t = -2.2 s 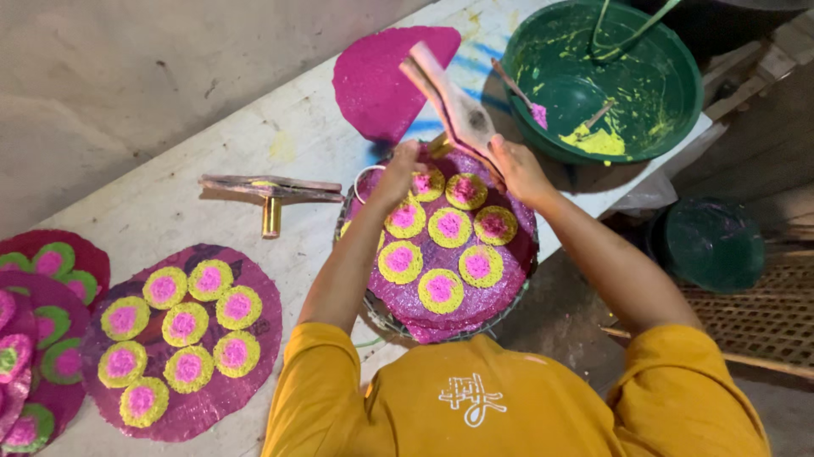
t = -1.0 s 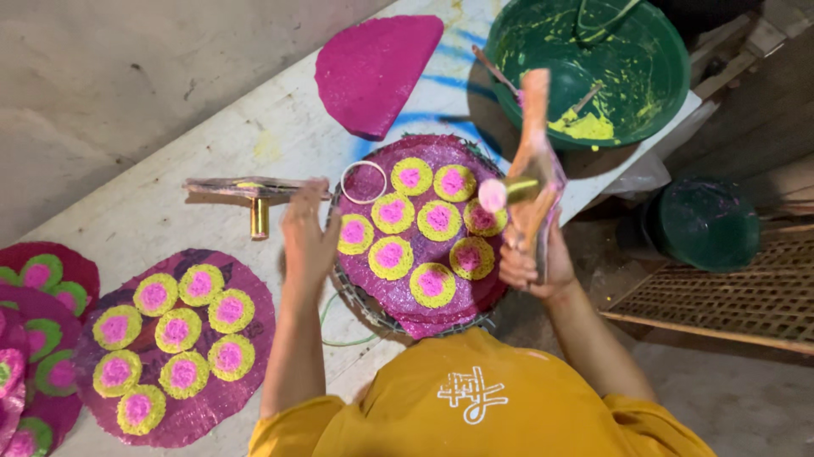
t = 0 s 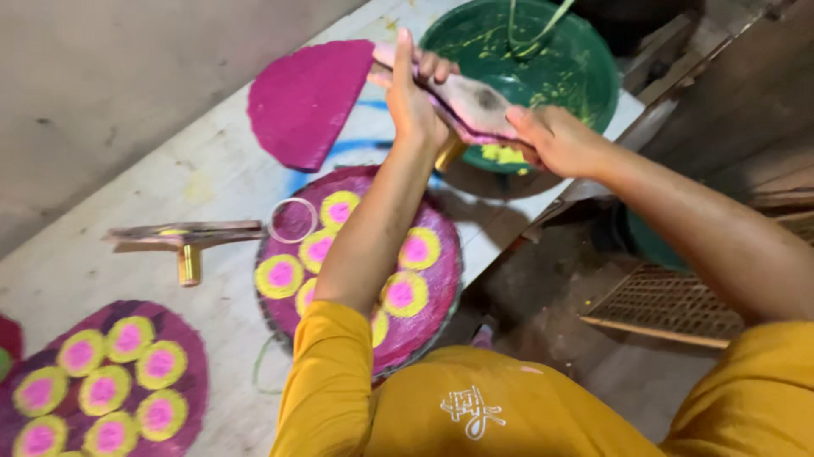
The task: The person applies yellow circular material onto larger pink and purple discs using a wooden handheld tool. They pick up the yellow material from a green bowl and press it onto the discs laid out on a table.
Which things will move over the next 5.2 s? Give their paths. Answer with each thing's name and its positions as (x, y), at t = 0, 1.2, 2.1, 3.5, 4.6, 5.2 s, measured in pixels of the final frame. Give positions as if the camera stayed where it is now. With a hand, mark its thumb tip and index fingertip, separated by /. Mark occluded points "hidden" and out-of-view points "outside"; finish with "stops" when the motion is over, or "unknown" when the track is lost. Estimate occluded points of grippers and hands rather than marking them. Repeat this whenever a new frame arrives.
wooden press with brass tube and pink dough: (468, 112) outside (590, 123) (527, 78) (506, 28) (549, 19)
left hand: (398, 46)/(413, 72) (505, 72)/(470, 38) (589, 127)/(601, 103) (533, 112)/(534, 115) (522, 58)/(522, 63) (559, 16)/outside
right hand: (515, 113)/(533, 162) (576, 14)/(569, 45) (667, 104)/(648, 111) outside (594, 27)/(572, 11) (613, 135)/(590, 140)

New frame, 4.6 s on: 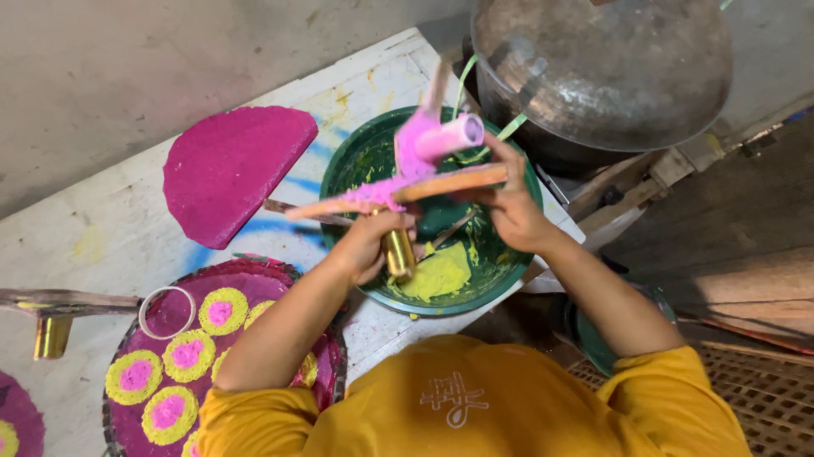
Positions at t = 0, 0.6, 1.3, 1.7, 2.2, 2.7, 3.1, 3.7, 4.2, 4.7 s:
wooden press with brass tube and pink dough: (401, 180) (432, 199) (440, 205) (410, 185) (313, 175) (337, 178) (307, 169) (404, 221) (384, 212) (371, 216)
wooden spatula with pink dough: (305, 213) (305, 213) (305, 213) (305, 213) (305, 213) (364, 315) (433, 270) (477, 311) (485, 282) (466, 264)
left hand: (410, 219)/(417, 216) (446, 193)/(398, 128) (453, 208)/(400, 139) (407, 182)/(366, 135) (345, 180)/(310, 151) (368, 202)/(334, 164) (327, 183)/(303, 154) (418, 231)/(414, 211) (398, 222)/(397, 201) (387, 219)/(385, 189)
right hand: (493, 199)/(462, 189) (539, 260)/(519, 254) (547, 234)/(543, 218) (446, 224)/(444, 218) (396, 206)/(383, 203) (385, 277)/(396, 292) (500, 256)/(481, 232) (442, 258)/(435, 243) (489, 228)/(474, 221) (482, 235)/(468, 220)

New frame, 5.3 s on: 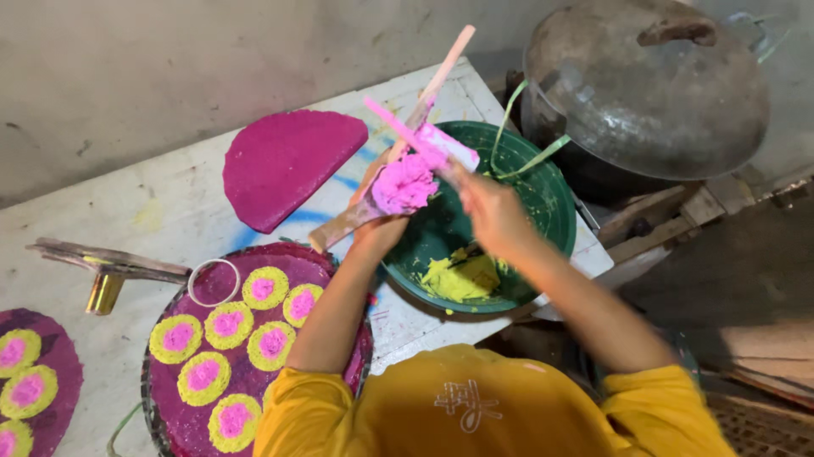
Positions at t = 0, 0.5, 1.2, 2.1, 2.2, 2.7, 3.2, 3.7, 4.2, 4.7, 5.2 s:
wooden press with brass tube and pink dough: (404, 175) (401, 170) (376, 166) outside outside outside (346, 315) (294, 208) (208, 250) stops
wooden spatula with pink dough: (430, 155) (449, 195) (435, 237) (403, 263) stops
white plastic ring: (214, 282) (214, 282) (214, 282) (214, 282) (214, 282) (214, 282) (214, 282) (214, 282) (248, 263) (367, 247) (377, 243)
left hand: (406, 180)/(395, 156) (424, 181)/(366, 131) (386, 201)/(387, 196) (453, 431)/(453, 408) (450, 445)/(457, 417) outside/(339, 433) (137, 450)/(123, 430) outside (139, 313)/(106, 294) (151, 266)/(114, 251) (222, 299)/(216, 281)
right hand: (468, 195)/(449, 156) (472, 220)/(462, 195) (445, 226)/(441, 228) outside outside outside/(441, 436) (382, 356)/(385, 340) (324, 224)/(338, 178) (221, 290)/(235, 233) (336, 244)/(368, 238) (367, 389)/(376, 375)

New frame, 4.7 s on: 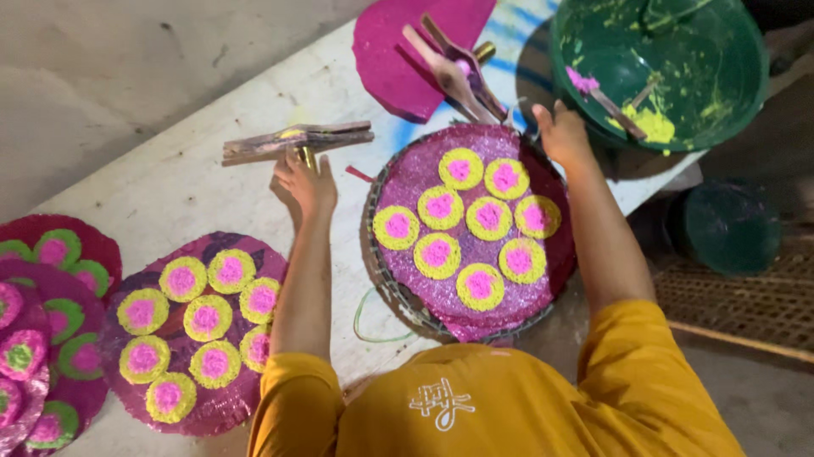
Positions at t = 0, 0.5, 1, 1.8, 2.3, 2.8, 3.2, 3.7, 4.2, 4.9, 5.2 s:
wooden press with brass tube and yellow dough: (296, 142) (296, 142) (296, 142) (296, 142) (296, 142) (296, 142) (296, 142) (299, 145) (416, 267) (782, 354) (733, 276)
white plastic ring: (528, 117) (528, 134) stops
round pink sheet with yellow and pink dough discs: (473, 226) (473, 226) (482, 225) (423, 227) (192, 424) (193, 430) (209, 423) stops
left hand: (324, 157)/(287, 145) (399, 183)/(388, 167) (397, 183)/(391, 176) (319, 237)/(308, 230) outside outside (326, 331)/(320, 314) (344, 335)/(342, 322) (427, 296)/(435, 273) (664, 365)/(665, 336) (570, 305)/(560, 283)
right hand: (529, 98)/(550, 94) (577, 240)/(586, 225) (558, 237)/(573, 233) (513, 176)/(512, 174) (228, 328)/(222, 329) (350, 175)/(343, 156) (363, 149)/(354, 113) (349, 144)/(349, 129) (484, 260)/(478, 224) (764, 342)/(719, 309) outside/(787, 245)

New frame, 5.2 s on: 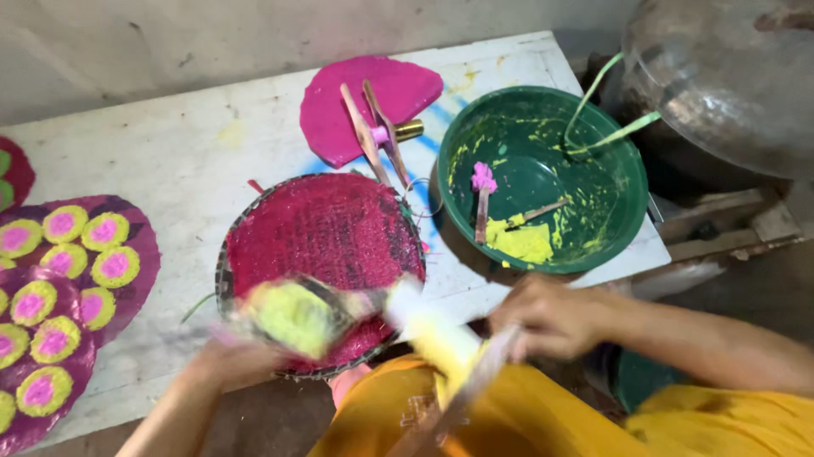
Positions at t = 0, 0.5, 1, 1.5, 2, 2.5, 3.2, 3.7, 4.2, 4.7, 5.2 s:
wooden press with brass tube and yellow dough: (369, 336) (391, 262) (410, 277) (410, 278) (363, 272) (344, 251) (333, 272) (327, 260) (434, 214) (460, 200) (504, 188)
wooden spatula with pink dough: (482, 203) (482, 203) (482, 203) (482, 203) (482, 203) (482, 203) (467, 139) (475, 138) stops
wooden spatula with yellow dough: (537, 213) (537, 213) (537, 213) (537, 213) (537, 213) (537, 213) (537, 213) (522, 216) (537, 237) (561, 241) (595, 194)
left hand: (326, 339)/(332, 317) (340, 278)/(362, 259) (409, 320)/(409, 320) (404, 324)/(409, 317) (365, 317)/(369, 308) (351, 296)/(354, 265) (347, 312)/(352, 289) (340, 301)/(346, 279) (439, 256)/(437, 242) (470, 232)/(465, 225) (491, 213)/(462, 166)
right hand: (513, 359)/(510, 346) (532, 204)/(532, 204) (500, 266)/(497, 259) (505, 284)/(492, 308) (669, 225)/(671, 218) (594, 303)/(591, 283) (467, 154)/(468, 152) (535, 213)/(525, 207) (544, 245)/(543, 243) (590, 263)/(556, 249) (625, 205)/(604, 201)

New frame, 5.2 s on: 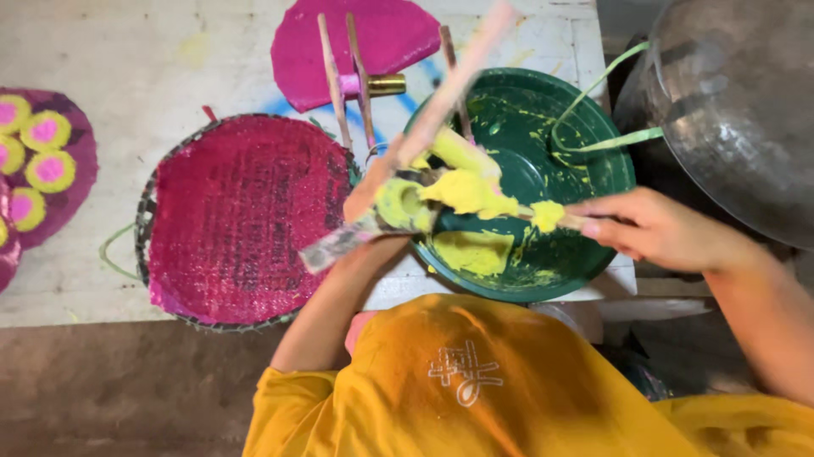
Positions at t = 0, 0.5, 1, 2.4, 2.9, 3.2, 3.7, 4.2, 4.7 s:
wooden press with brass tube and yellow dough: (404, 190) (365, 191) (274, 127) (306, 225) (288, 209) (256, 186) (293, 170) (315, 151) (411, 139)
wooden spatula with yellow dough: (534, 213) (446, 238) (345, 231) (295, 287) (279, 277) (290, 285) (363, 267) (402, 229) (482, 219)
left hand: (427, 205)/(401, 144) (389, 215)/(379, 164) (325, 146)/(231, 74) (333, 241)/(323, 190) (324, 237)/(301, 173) (291, 196)/(270, 150) (322, 188)/(303, 143) (359, 157)/(281, 71) (416, 152)/(396, 71)
right hand: (581, 229)/(563, 216) (474, 242)/(459, 224) (402, 243)/(394, 217) (330, 269)/(325, 252) (325, 251)/(328, 241) (397, 251)/(394, 229) (429, 250)/(422, 235) (439, 247)/(425, 228) (502, 240)/(494, 218)

